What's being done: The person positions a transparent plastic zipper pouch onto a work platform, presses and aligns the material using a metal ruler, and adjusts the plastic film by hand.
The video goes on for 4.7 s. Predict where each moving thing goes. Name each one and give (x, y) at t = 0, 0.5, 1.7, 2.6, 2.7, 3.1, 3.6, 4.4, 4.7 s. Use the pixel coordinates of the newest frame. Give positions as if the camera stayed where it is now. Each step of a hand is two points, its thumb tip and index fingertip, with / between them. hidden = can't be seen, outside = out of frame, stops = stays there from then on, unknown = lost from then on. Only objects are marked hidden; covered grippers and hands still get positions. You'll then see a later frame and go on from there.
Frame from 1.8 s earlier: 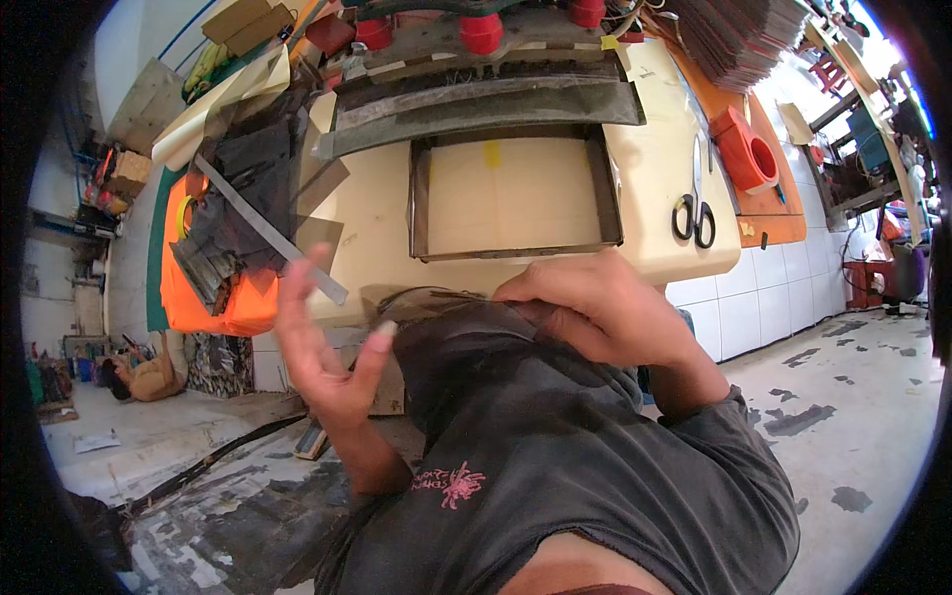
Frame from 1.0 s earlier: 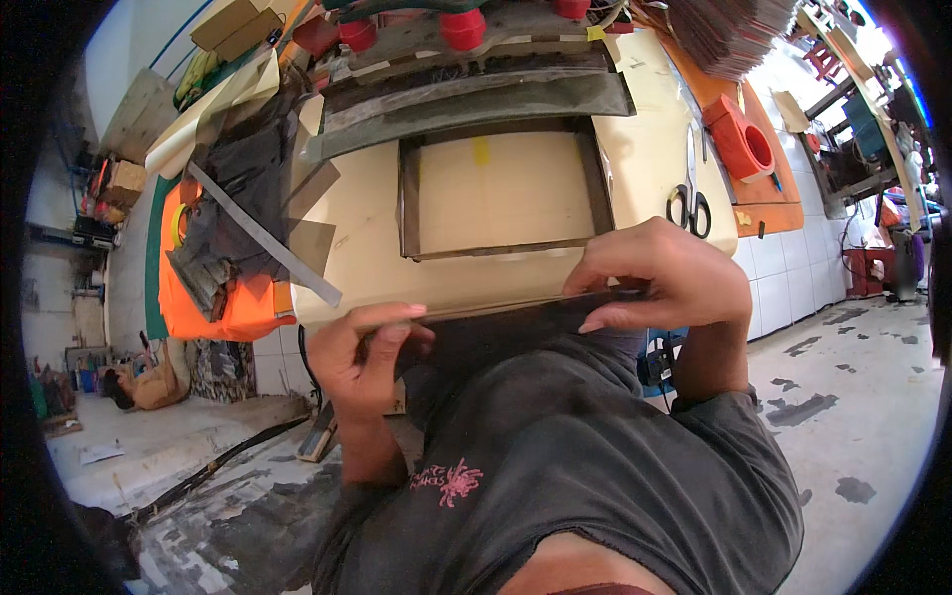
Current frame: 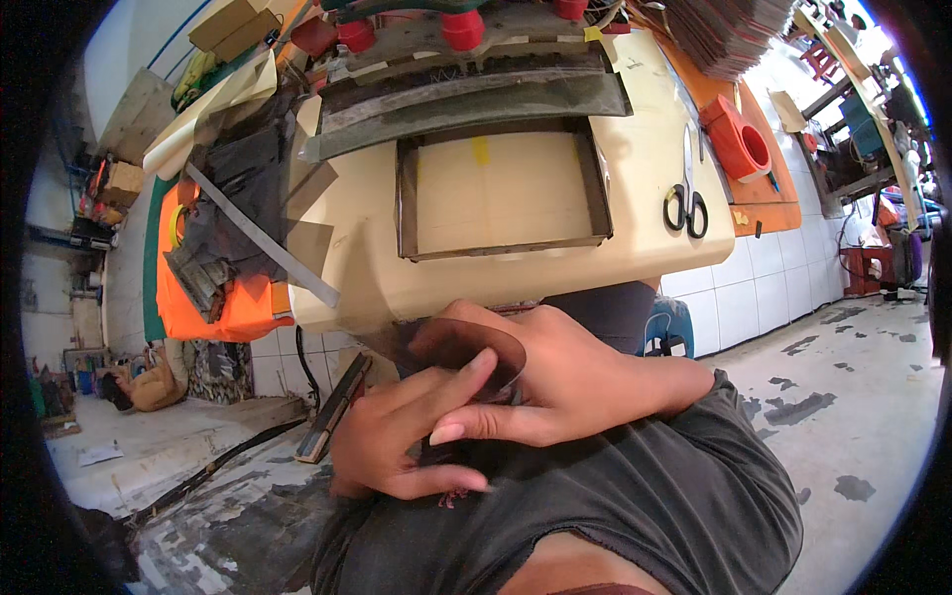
smoky transparent plastic pouch sheet with black zipper: (439, 342) (455, 348) (503, 219) (499, 208) (499, 205) (497, 200) stops
left hand: (492, 473)/(487, 350) (339, 331)/(339, 244) (387, 172)/(387, 197) (387, 142)/(392, 145) (387, 142)/(395, 142) (385, 136)/(390, 130) (383, 141)/(390, 138) (375, 136)/(370, 135) (371, 134)/(373, 127)
right hand: (448, 428)/(444, 346) (518, 366)/(476, 362) (612, 154)/(613, 166) (596, 119)/(596, 135) (597, 119)/(590, 132) (593, 117)/(583, 119) stops

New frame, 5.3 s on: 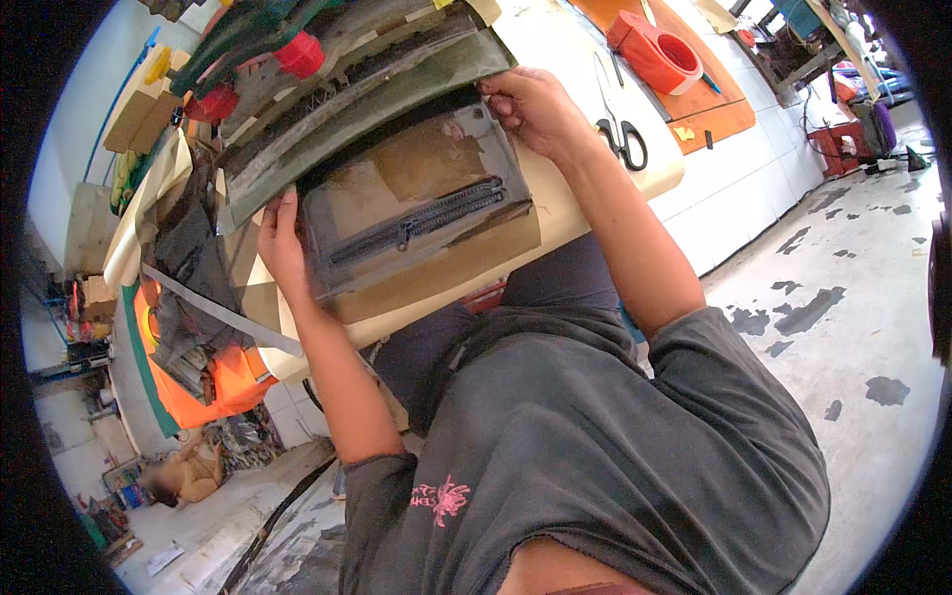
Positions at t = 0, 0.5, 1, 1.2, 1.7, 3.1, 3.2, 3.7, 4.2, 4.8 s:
left hand: (289, 191)/(289, 183) (291, 205)/(293, 204) (294, 213)/(290, 204) (295, 211)/(291, 203) (299, 214)/(286, 198) (297, 215)/(287, 199) (297, 215)/(287, 199) (292, 217)/(282, 201) (295, 215)/(285, 200) (300, 210)/(292, 196)
right hand: (484, 79)/(484, 87) (485, 102)/(502, 119) (484, 101)/(502, 121) (487, 102)/(504, 123) (492, 99)/(497, 117) (488, 94)/(496, 117) (489, 94)/(497, 117) (485, 95)/(491, 118) (488, 96)/(494, 117) (497, 98)/(495, 112)

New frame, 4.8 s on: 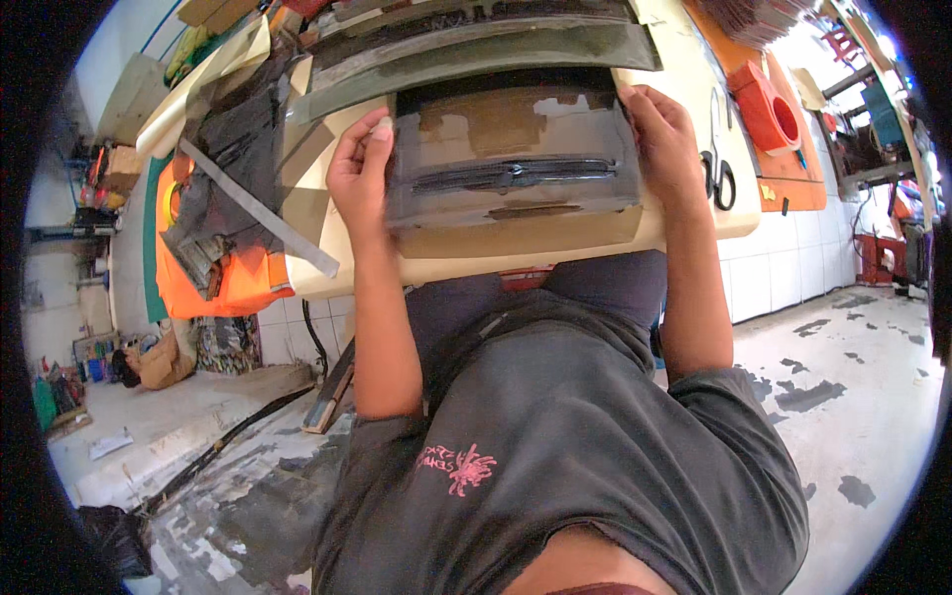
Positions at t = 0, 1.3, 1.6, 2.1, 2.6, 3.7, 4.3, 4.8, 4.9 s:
left hand: (385, 127)/(379, 110) (377, 130)/(373, 112) (371, 131)/(366, 116) (372, 130)/(370, 114) (383, 129)/(382, 107) (390, 125)/(384, 97) (389, 123)/(384, 95) (392, 124)/(395, 90) (392, 123)/(392, 89)
right hand: (621, 93)/(613, 105) (621, 88)/(613, 108) (615, 88)/(611, 112) (614, 89)/(612, 114) (619, 90)/(620, 81) (617, 91)/(612, 79) (618, 84)/(601, 76) stops

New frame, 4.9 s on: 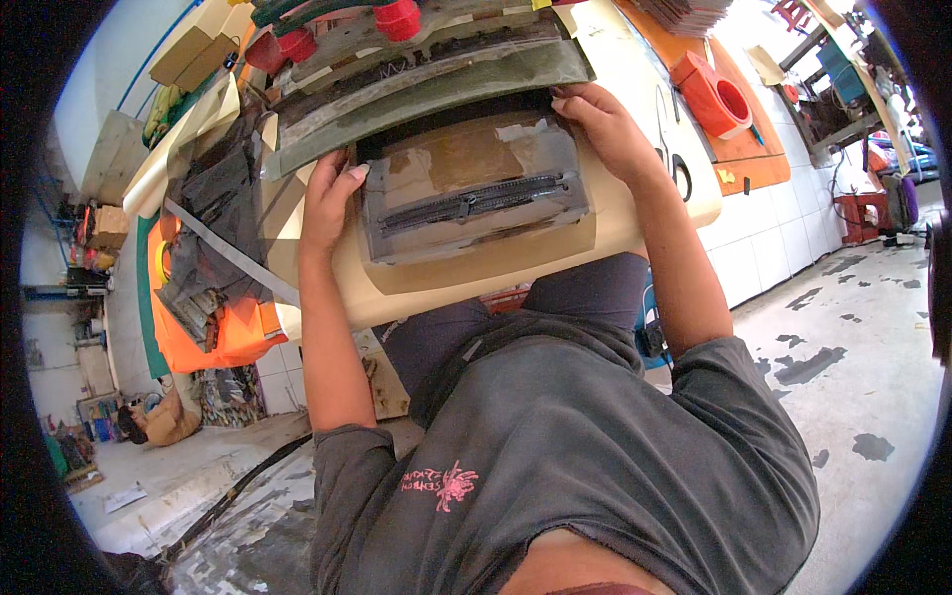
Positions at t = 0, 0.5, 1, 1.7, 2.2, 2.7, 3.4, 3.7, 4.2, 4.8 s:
left hand: (358, 169)/(355, 137) (360, 170)/(357, 128) (360, 169)/(359, 126) (358, 170)/(347, 135) (361, 170)/(346, 155) (354, 193)/(360, 210) (349, 209)/(352, 229) (355, 211)/(355, 231) (357, 213)/(358, 231) (362, 210)/(363, 230)
right hand: (558, 103)/(545, 95) (562, 102)/(550, 83) (561, 100)/(549, 91) (551, 94)/(543, 86) (560, 93)/(550, 83) (584, 100)/(573, 100) (575, 132)/(581, 156) (568, 140)/(580, 163) (569, 140)/(576, 162) (574, 135)/(585, 161)

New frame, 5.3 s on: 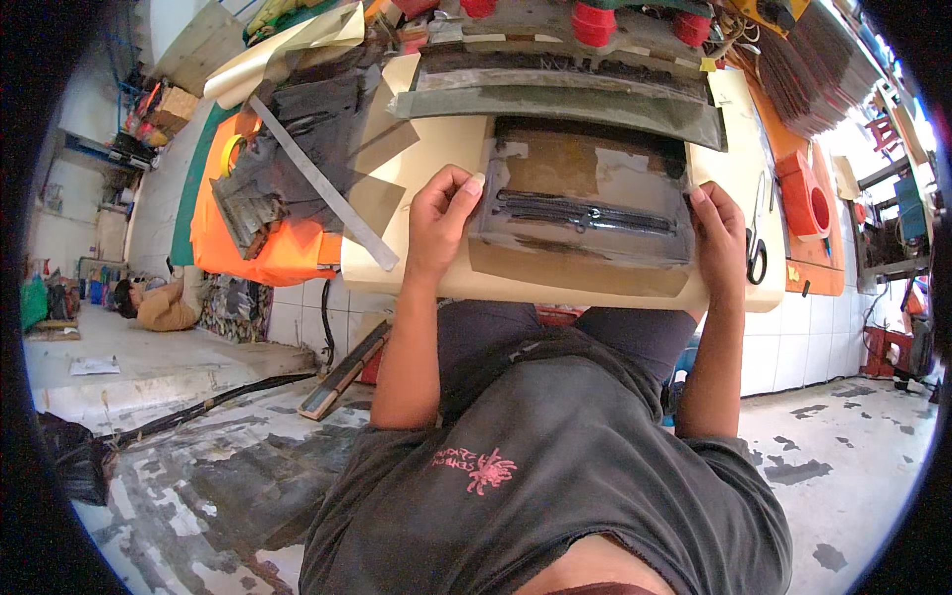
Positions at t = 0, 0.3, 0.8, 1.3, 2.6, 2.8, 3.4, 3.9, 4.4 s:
left hand: (478, 181)/(475, 198) (475, 180)/(474, 198) (463, 177)/(463, 198) (457, 174)/(462, 187) (461, 177)/(467, 160) (461, 178)/(468, 159) (446, 174)/(460, 182) (458, 183)/(454, 201) (456, 188)/(448, 207)

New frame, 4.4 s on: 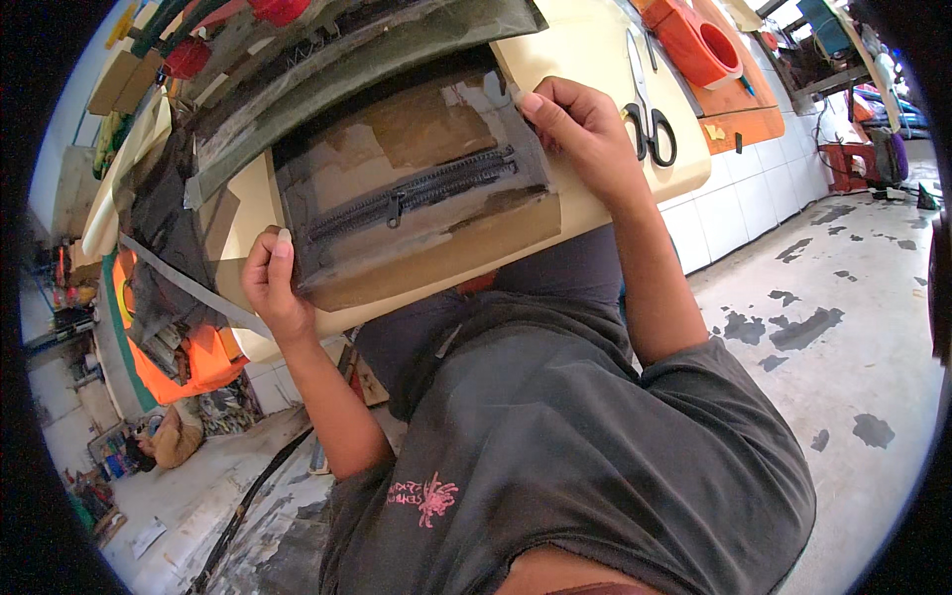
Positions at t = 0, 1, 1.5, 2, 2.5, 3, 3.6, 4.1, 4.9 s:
left hand: (280, 237)/(287, 257) (284, 226)/(277, 203) (291, 222)/(292, 205) (296, 232)/(297, 210) (293, 238)/(289, 209) (290, 241)/(286, 210) (283, 245)/(270, 216) (279, 243)/(280, 260) (274, 251)/(278, 263)
right hand: (525, 100)/(533, 129) (532, 104)/(522, 81) (536, 102)/(526, 85) (541, 100)/(525, 84) (530, 109)/(518, 88) (532, 109)/(522, 84) (525, 115)/(521, 86) (528, 95)/(533, 104) (522, 87)/(525, 111)

